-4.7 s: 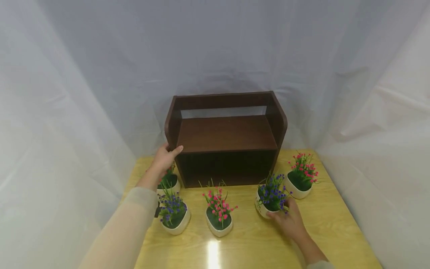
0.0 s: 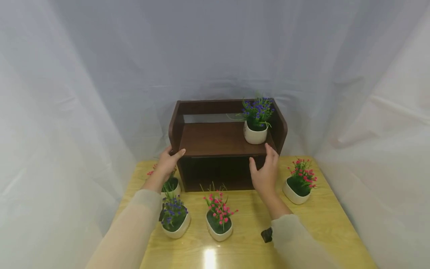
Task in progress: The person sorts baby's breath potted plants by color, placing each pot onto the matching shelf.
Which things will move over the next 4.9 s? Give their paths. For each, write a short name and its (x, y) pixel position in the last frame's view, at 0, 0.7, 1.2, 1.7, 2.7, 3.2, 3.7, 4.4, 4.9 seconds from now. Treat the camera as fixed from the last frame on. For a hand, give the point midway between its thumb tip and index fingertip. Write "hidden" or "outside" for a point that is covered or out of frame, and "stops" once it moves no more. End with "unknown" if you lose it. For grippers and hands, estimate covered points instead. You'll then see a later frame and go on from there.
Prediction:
pink flower plant in white pot: (219, 220) (219, 220) (219, 220) (219, 220) (221, 213) (226, 194) (228, 184) (230, 178) (230, 175)

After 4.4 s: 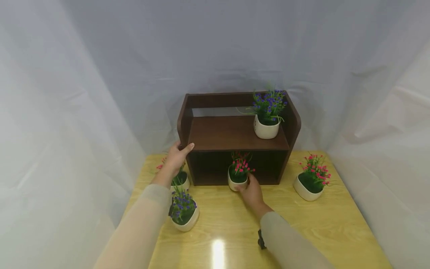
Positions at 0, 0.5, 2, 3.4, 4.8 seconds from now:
right hand: (234, 178) (234, 174) (236, 171) (274, 201) (308, 189)

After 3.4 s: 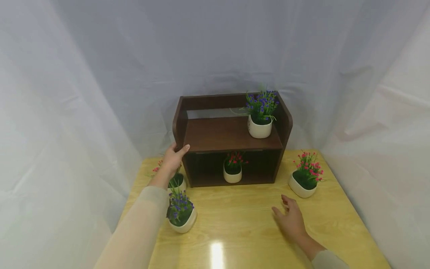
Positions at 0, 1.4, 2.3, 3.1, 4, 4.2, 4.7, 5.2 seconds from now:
pink flower plant in white pot: (305, 177) (305, 177) (305, 177) (300, 179) (271, 188) (266, 186) (262, 175) (259, 171)
right hand: (270, 199) (303, 186) (303, 183) (296, 187) (269, 193) (265, 191) (259, 181) (255, 176)

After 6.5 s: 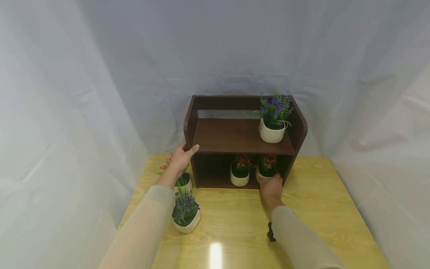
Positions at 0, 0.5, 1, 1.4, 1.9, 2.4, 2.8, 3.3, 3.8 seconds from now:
left hand: (189, 140) (189, 142) (171, 161) (151, 199) (161, 228) (171, 222) (176, 219) (182, 214) (185, 214)
right hand: (260, 175) (265, 176) (280, 180) (294, 162) (284, 138) stops

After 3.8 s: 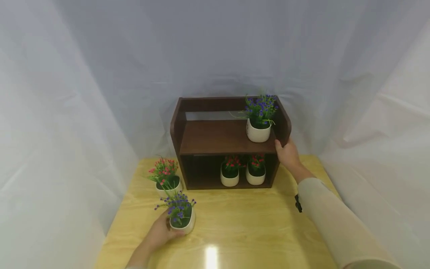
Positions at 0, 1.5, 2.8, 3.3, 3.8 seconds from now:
purple flower plant in white pot: (181, 214) (202, 212) (210, 178) (208, 165) (209, 151)
left hand: (176, 216) (196, 214) (204, 182) (200, 170) (202, 158)

